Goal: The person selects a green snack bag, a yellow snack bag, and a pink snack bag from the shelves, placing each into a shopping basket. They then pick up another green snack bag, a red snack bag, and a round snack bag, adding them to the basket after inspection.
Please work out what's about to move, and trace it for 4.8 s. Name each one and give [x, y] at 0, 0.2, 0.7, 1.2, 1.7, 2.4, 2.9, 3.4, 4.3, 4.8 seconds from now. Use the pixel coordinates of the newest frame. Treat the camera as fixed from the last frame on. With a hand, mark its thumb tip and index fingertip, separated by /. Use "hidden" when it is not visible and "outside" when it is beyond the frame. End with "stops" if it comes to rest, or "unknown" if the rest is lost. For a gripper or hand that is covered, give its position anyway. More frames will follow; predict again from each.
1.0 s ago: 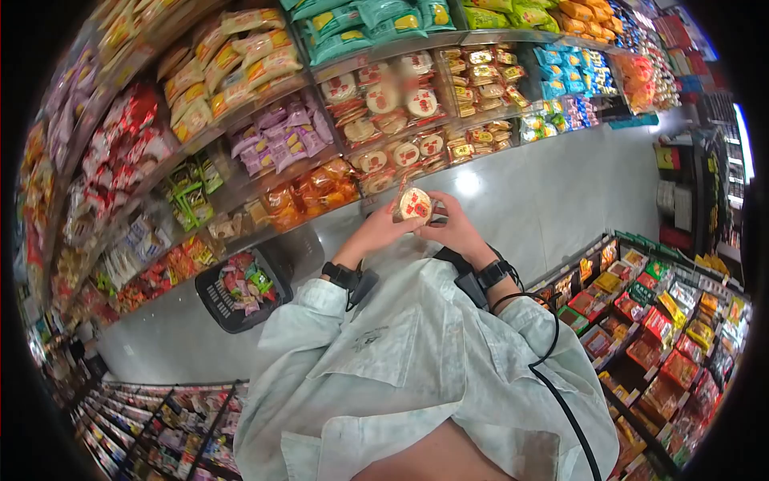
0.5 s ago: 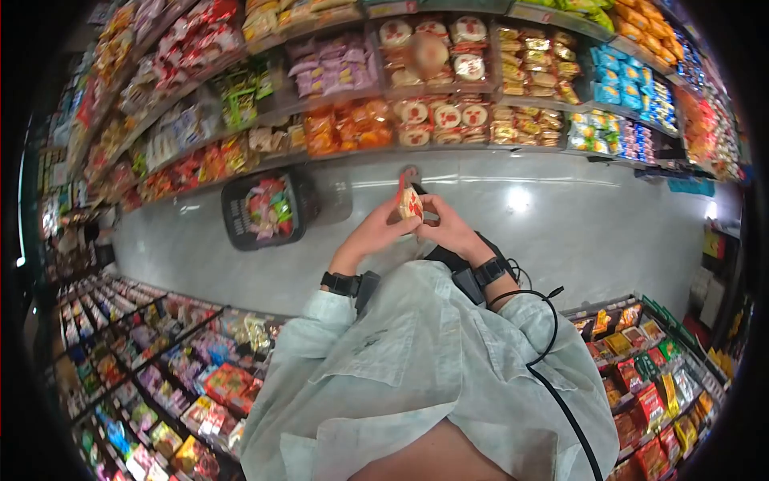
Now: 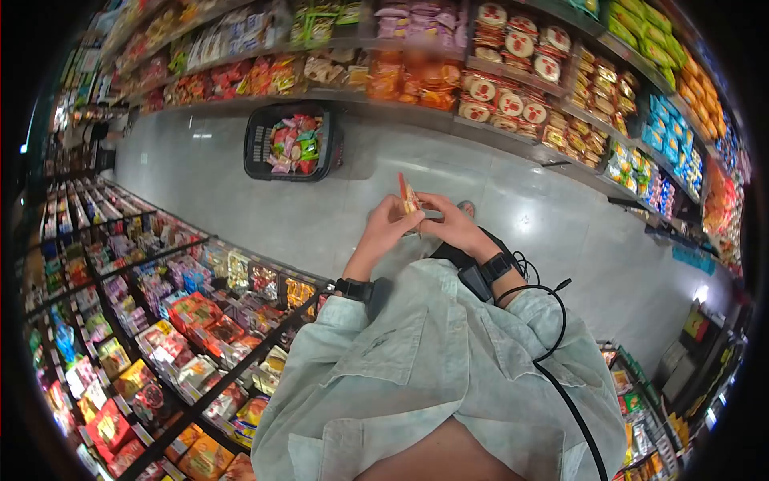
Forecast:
round cream-and-red snack packet: [408, 198] [397, 209] [367, 220] [307, 221] [304, 166] [290, 152] [290, 152] hidden hidden hidden
left hand: [418, 214]/[413, 206] [372, 230]/[363, 221] [281, 250]/[288, 242] [231, 216]/[239, 215] [222, 161]/[231, 161] [228, 171]/[234, 173] [250, 171]/[255, 173] [341, 245]/[346, 239] [481, 226]/[486, 222] [564, 215]/[566, 211]
right hand: [419, 225]/[417, 195] [372, 242]/[369, 208] [284, 262]/[287, 235] [237, 204]/[241, 196] [229, 142]/[235, 139] [243, 181]/[246, 174] [273, 204]/[278, 199] [342, 238]/[345, 234] [488, 216]/[485, 217] [573, 205]/[567, 202]

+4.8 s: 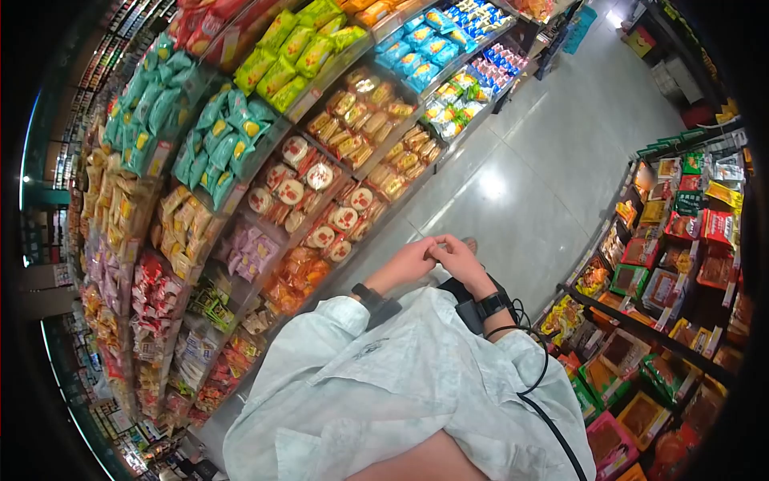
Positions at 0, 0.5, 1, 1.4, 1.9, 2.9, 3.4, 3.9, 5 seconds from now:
small gold-wrapped snack packet: hidden hidden [384, 90] [382, 93] [481, 141] [439, 328] [395, 393] [346, 426] [267, 427]
left hand: [435, 261]/[435, 254] [446, 188]/[445, 187] [387, 96]/[376, 84] [390, 96]/[375, 88] [485, 144]/[465, 142] [441, 337]/[434, 332] [399, 396]/[395, 393] [345, 432]/[352, 425] [270, 430]/[274, 427]
right hand: [431, 247]/[430, 245] [475, 199]/[472, 200] [507, 134]/[505, 136] [494, 103]/[491, 106] [505, 136]/[494, 138] [449, 323]/[441, 317] [393, 392]/[391, 388] [336, 430]/[343, 420] [260, 427]/[262, 419]

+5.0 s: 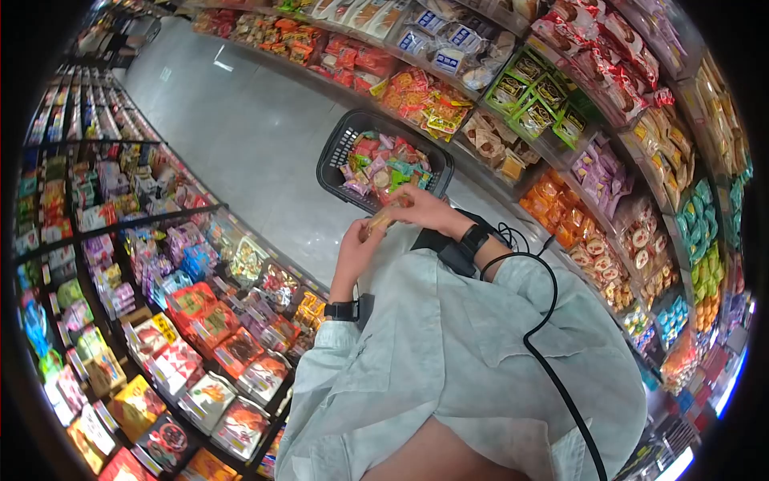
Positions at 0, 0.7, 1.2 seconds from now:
left hand: [380, 227]/[378, 225] [340, 178]/[344, 186] [376, 216]/[377, 215]
right hand: [389, 213]/[390, 203] [385, 215]/[391, 211] [403, 264]/[405, 257]

